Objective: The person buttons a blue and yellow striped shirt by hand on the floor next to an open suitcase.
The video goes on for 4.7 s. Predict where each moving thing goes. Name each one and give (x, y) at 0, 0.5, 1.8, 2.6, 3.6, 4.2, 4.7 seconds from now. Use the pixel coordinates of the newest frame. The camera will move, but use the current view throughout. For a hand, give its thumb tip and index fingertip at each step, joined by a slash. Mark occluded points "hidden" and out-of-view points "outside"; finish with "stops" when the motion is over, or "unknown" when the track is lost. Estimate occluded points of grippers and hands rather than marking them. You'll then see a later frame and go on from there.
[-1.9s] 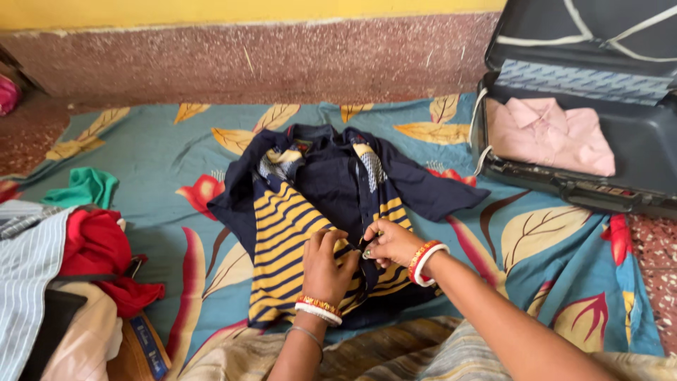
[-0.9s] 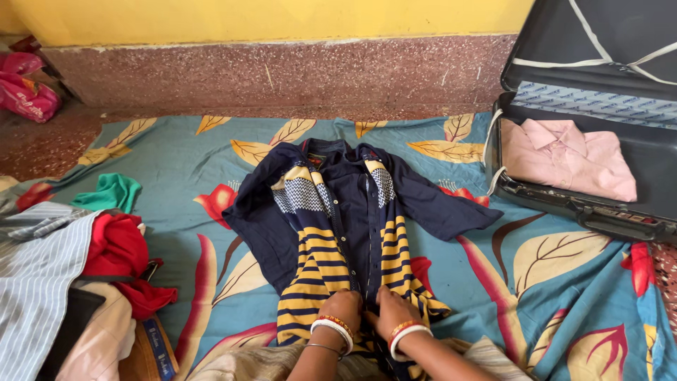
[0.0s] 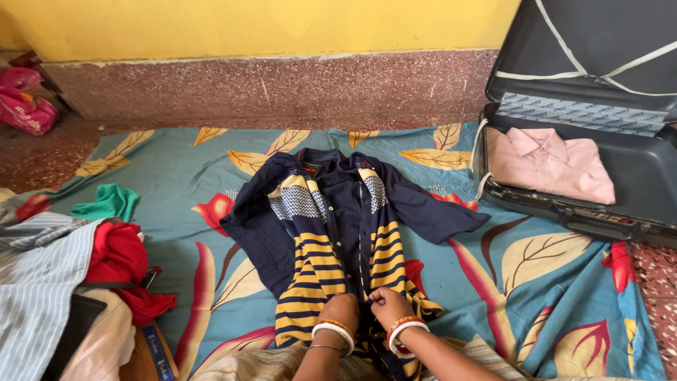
left hand: (352, 309)/(354, 306) (359, 296)/(359, 296) (357, 290)/(353, 285) (355, 291)/(353, 291) (349, 303)/(350, 300) (359, 297)/(359, 294) (362, 291)/(361, 288)
right hand: (374, 304)/(372, 297) (369, 299)/(367, 297) (368, 293)/(370, 289) (388, 331)/(385, 328) (372, 315)/(384, 298) (375, 287)/(375, 290) (372, 285)/(371, 285)

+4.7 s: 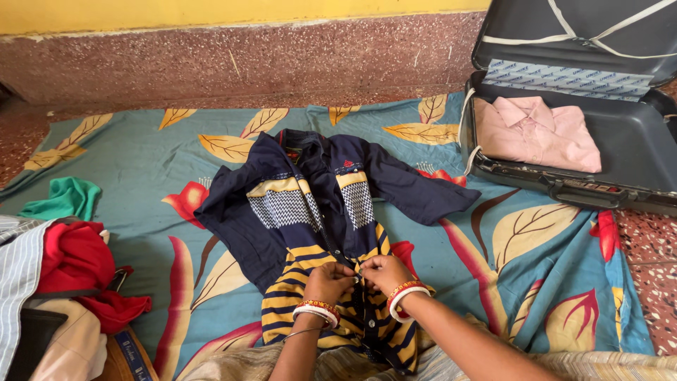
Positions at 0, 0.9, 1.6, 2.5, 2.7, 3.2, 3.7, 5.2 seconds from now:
navy shirt with yellow stripes: (334, 231) (337, 230) (333, 231) (326, 218) (334, 234) (348, 257) (353, 253) (344, 246)
left hand: (352, 278)/(350, 274) (349, 271)/(345, 269) (346, 273)/(338, 267) (272, 255)/(267, 254) (298, 263)/(290, 265) (339, 274)/(335, 277) (352, 288)/(342, 279) (356, 290)/(352, 287)
right hand: (361, 271)/(360, 270) (357, 276)/(359, 266) (359, 276)/(358, 275) (420, 189)/(404, 174) (430, 187)/(431, 192) (388, 255)/(391, 252) (389, 247)/(390, 246) (375, 291)/(385, 276)

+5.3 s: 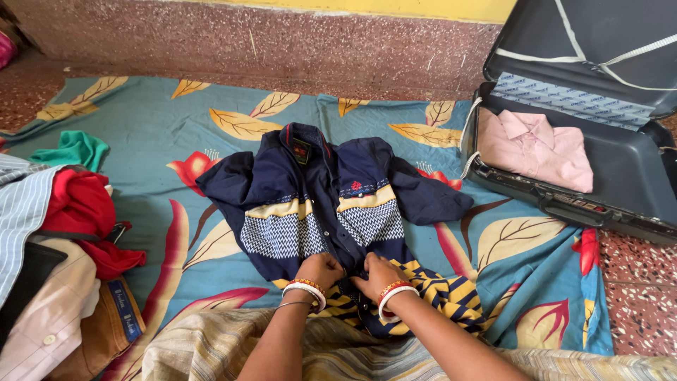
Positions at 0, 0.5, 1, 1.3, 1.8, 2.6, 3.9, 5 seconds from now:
left hand: (341, 273)/(336, 271) (339, 266)/(338, 267) (337, 261)/(338, 262) (339, 261)/(339, 260) (340, 262)/(341, 262) (342, 256)/(340, 258) (333, 268)/(333, 259) (338, 278)/(334, 274)
right hand: (354, 281)/(369, 268) (365, 273)/(362, 266) (352, 263)/(348, 260) (354, 261)/(349, 260) (351, 264)/(350, 260) (348, 263)/(350, 261) (355, 317)/(355, 310) (358, 272)/(357, 273)

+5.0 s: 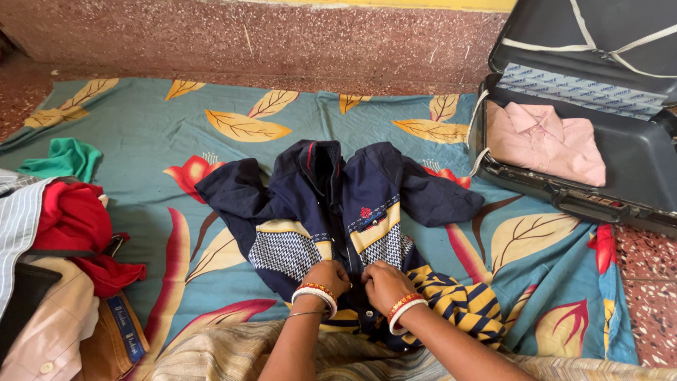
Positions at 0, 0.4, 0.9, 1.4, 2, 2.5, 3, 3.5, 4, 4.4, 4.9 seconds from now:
navy shirt with yellow stripes: (341, 249) (340, 246) (338, 243) (340, 242) (338, 241) (340, 241) (340, 239) (347, 244) (348, 259) (343, 240) (352, 227)
left hand: (348, 286)/(344, 282) (341, 287)/(337, 284) (346, 276)/(343, 277) (349, 273)/(347, 274) (348, 258)/(346, 266) (346, 263)/(339, 259) (347, 268)/(338, 258) (327, 233)/(331, 219) (325, 244)/(320, 241) (330, 225)/(325, 210) (330, 192)/(312, 168)
right hand: (369, 280)/(367, 281) (352, 300)/(368, 277) (362, 269)/(361, 268) (361, 274)/(359, 270) (356, 272)/(357, 270) (356, 271)/(352, 265) (358, 270)/(355, 265) (375, 266)/(371, 263) (367, 290)/(361, 287) (354, 217)/(347, 200) (387, 157)/(381, 144)

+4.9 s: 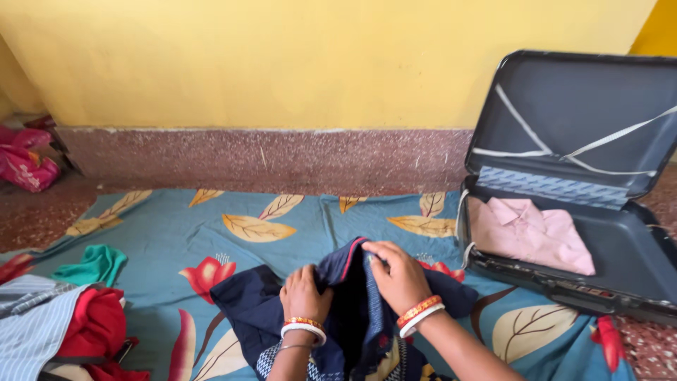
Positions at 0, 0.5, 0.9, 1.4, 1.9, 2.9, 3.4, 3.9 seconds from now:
navy shirt with yellow stripes: (349, 323) (391, 319) (363, 348) (359, 350) (352, 362) (357, 366) stops
left hand: (329, 288)/(313, 266) (341, 230)/(353, 228) (302, 268)/(294, 270) outside/(331, 367) outside (329, 331)/(332, 319) (355, 326)/(353, 323) outside/(346, 366)
right hand: (375, 259)/(369, 247) (483, 201)/(466, 190) (382, 279)/(378, 253) outside/(371, 361) outside (376, 364)/(361, 358) (371, 366)/(362, 359) (368, 353)/(368, 346)

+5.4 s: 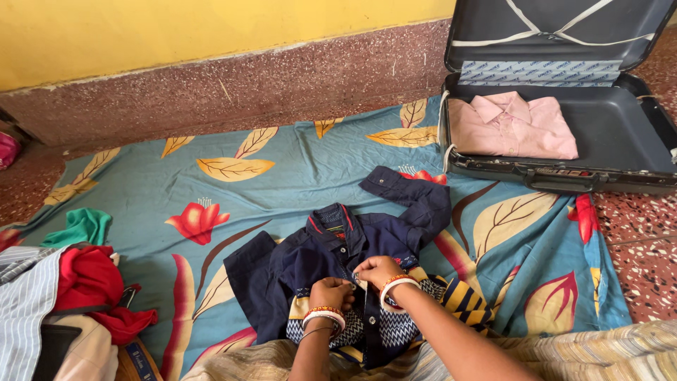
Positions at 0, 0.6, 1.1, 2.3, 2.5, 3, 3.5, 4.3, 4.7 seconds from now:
left hand: (350, 285)/(350, 285) (350, 283)/(350, 284) (350, 277)/(350, 281) (347, 284)/(341, 277) (335, 274)/(334, 264) (345, 282)/(343, 267) (348, 289)/(350, 272) (335, 278)/(333, 270) (336, 269)/(334, 261)
right hand: (358, 275)/(357, 274) (357, 276)/(356, 274) (355, 285)/(354, 276) (358, 289)/(359, 282) (369, 301)/(368, 292) (363, 271)/(363, 267) (368, 281)/(352, 263) (365, 267)/(361, 263) (357, 262)/(356, 258)

